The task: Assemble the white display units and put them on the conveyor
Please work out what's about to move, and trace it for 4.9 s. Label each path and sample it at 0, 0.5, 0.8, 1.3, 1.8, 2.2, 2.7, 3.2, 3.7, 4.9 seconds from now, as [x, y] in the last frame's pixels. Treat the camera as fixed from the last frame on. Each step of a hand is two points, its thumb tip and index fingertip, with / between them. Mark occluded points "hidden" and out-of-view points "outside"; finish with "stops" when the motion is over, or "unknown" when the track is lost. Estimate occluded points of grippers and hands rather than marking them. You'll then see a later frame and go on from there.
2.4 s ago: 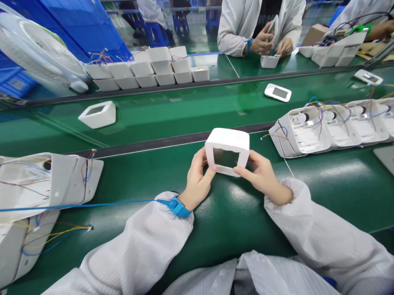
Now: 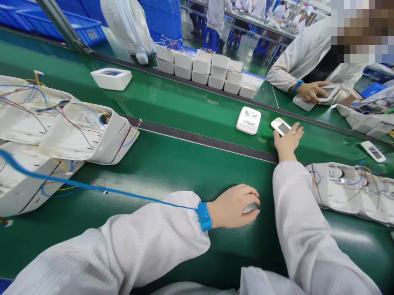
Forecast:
white display front panel: [283, 128] [277, 127] [266, 125] [236, 167] [227, 167] [230, 175] [233, 191] [237, 187] [236, 188] [243, 195]
white base housing with wires: outside outside outside outside outside outside [330, 234] [269, 233] stops
left hand: [259, 212]/[262, 208] [259, 210]/[261, 208] [252, 184]/[251, 173] [238, 165]/[251, 167] [248, 178]/[249, 166] [248, 191]/[249, 172] [246, 206]/[253, 190] [251, 205]/[259, 192] [246, 206]/[253, 190] [251, 218]/[256, 195]
right hand: [274, 133]/[294, 125] [276, 134]/[280, 131] [277, 134]/[272, 133] [248, 175]/[249, 186] [349, 228]/[348, 222] [373, 249]/[381, 248] [338, 233]/[331, 237] [282, 249]/[284, 223] [270, 214]/[265, 214] [257, 201]/[257, 206]

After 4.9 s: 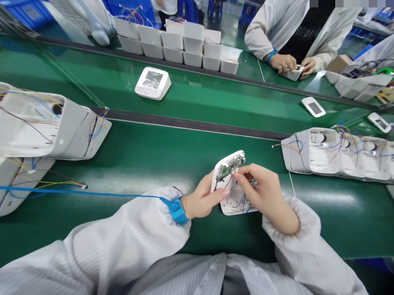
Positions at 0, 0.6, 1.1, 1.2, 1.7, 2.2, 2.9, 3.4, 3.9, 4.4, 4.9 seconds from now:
white display front panel: [228, 173] [228, 173] [232, 177] [231, 178] [230, 175] [243, 162] [227, 171] [224, 170] [221, 166] [223, 166] [228, 166]
left hand: [229, 189]/[236, 169] [230, 187]/[236, 181] [229, 193]/[239, 186] [229, 192]/[239, 189] [230, 192]/[241, 185] [235, 186]/[231, 153] [232, 209]/[230, 156] [232, 210]/[230, 157] [223, 200]/[229, 161] [224, 199]/[232, 161] [228, 196]/[236, 157]
right hand: [236, 174]/[237, 179] [237, 173]/[239, 178] [237, 176]/[240, 154] [237, 176]/[240, 154] [237, 175]/[241, 154] [238, 181]/[233, 187] [237, 171]/[239, 173] [235, 183]/[234, 187] [235, 177]/[237, 179] [230, 173]/[227, 174] [231, 175]/[228, 176]

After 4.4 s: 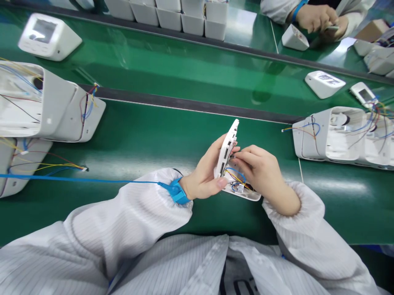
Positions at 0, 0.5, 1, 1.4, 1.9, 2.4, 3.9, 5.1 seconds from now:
white display front panel: [227, 150] [232, 150] [235, 154] [241, 159] [231, 151] [236, 152] [244, 169] [241, 171]
white base housing with wires: [239, 184] [239, 184] [239, 184] [239, 184] [239, 184] [239, 184] [243, 177] [244, 160]
left hand: [227, 185]/[237, 144] [231, 181]/[241, 140] [236, 185]/[245, 139] [241, 189]/[252, 146] [230, 177]/[239, 147] [237, 184]/[239, 141] [239, 187]/[249, 153] [236, 170]/[236, 153]
right hand: [234, 158]/[231, 159] [235, 160]/[232, 162] [236, 161]/[234, 165] [235, 161]/[236, 166] [237, 182]/[234, 176] [237, 174]/[236, 178] [253, 143]/[253, 133] [244, 160]/[246, 146]

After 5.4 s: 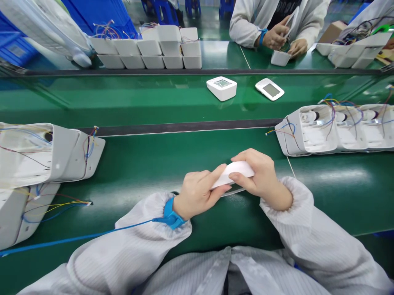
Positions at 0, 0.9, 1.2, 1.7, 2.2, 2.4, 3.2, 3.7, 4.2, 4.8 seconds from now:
white display front panel: [231, 183] [224, 166] [223, 155] [225, 176] [219, 174] [218, 155] [98, 90] stops
white base housing with wires: [233, 172] [226, 168] [230, 144] [226, 165] [218, 164] [219, 140] [117, 97] stops
white display front panel: [270, 88] [270, 88] [270, 88] [270, 88] [270, 88] [270, 88] [270, 88] [208, 85] [195, 130] [180, 156]
white base housing with wires: [20, 213] [20, 213] [20, 213] [20, 213] [20, 213] [20, 213] [20, 213] [20, 213] [20, 213] [8, 208]
left hand: [227, 186]/[227, 167] [206, 156]/[212, 152] [201, 154]/[206, 144] [224, 182]/[208, 144] [224, 176]/[208, 151] [220, 169]/[206, 142] [222, 171]/[224, 164] [221, 170]/[224, 167] [200, 179]/[200, 179] outside
right hand: [228, 175]/[232, 164] [233, 156]/[231, 139] [225, 164]/[228, 149] [223, 177]/[223, 154] [224, 174]/[218, 156] [236, 151]/[235, 140] [216, 105]/[222, 95] [223, 102]/[229, 102] [238, 124]/[234, 133] [228, 136]/[227, 143]

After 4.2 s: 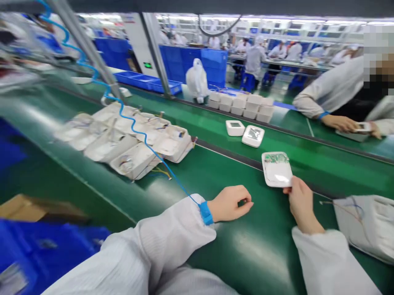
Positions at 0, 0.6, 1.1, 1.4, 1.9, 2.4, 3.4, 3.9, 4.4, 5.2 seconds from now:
white display front panel: [277, 169] [267, 181] [267, 181] [270, 179] [297, 174] [264, 182] [269, 202] [269, 205] [269, 206] [270, 209]
white base housing with wires: [137, 160] [137, 160] [139, 182] [235, 227] [281, 225] [275, 227] stops
left hand: [250, 204]/[248, 205] [138, 168]/[133, 171] [138, 190]/[129, 194] [217, 226]/[213, 234] [261, 219]/[269, 209] [263, 203]/[270, 187] [273, 216]/[276, 203] [268, 213]/[277, 208] [268, 213]/[275, 221] [271, 218]/[276, 226]
right hand: [293, 177]/[284, 183] [279, 182]/[274, 188] [280, 182]/[275, 190] [283, 180]/[277, 184] [301, 180]/[294, 183] [286, 197]/[293, 215] [292, 216]/[290, 221] [277, 211]/[277, 217] [278, 210]/[276, 215] [278, 212]/[282, 193]

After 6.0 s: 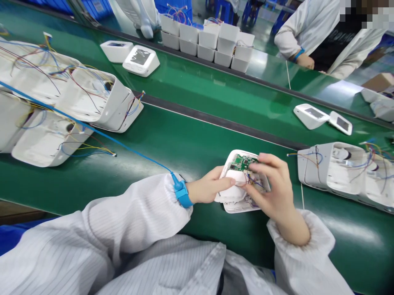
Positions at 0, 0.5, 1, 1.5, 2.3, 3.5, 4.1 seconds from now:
left hand: [243, 181]/[247, 177] [246, 192]/[244, 160] [236, 203]/[245, 154] [233, 206]/[245, 154] [231, 209]/[247, 157] [236, 197]/[248, 154] [236, 197]/[245, 153]
right hand: [245, 181]/[248, 166] [246, 183]/[239, 186] [252, 177]/[252, 177] [240, 178]/[240, 180] [241, 176]/[237, 180] [243, 174]/[241, 179] [244, 189]/[237, 192]

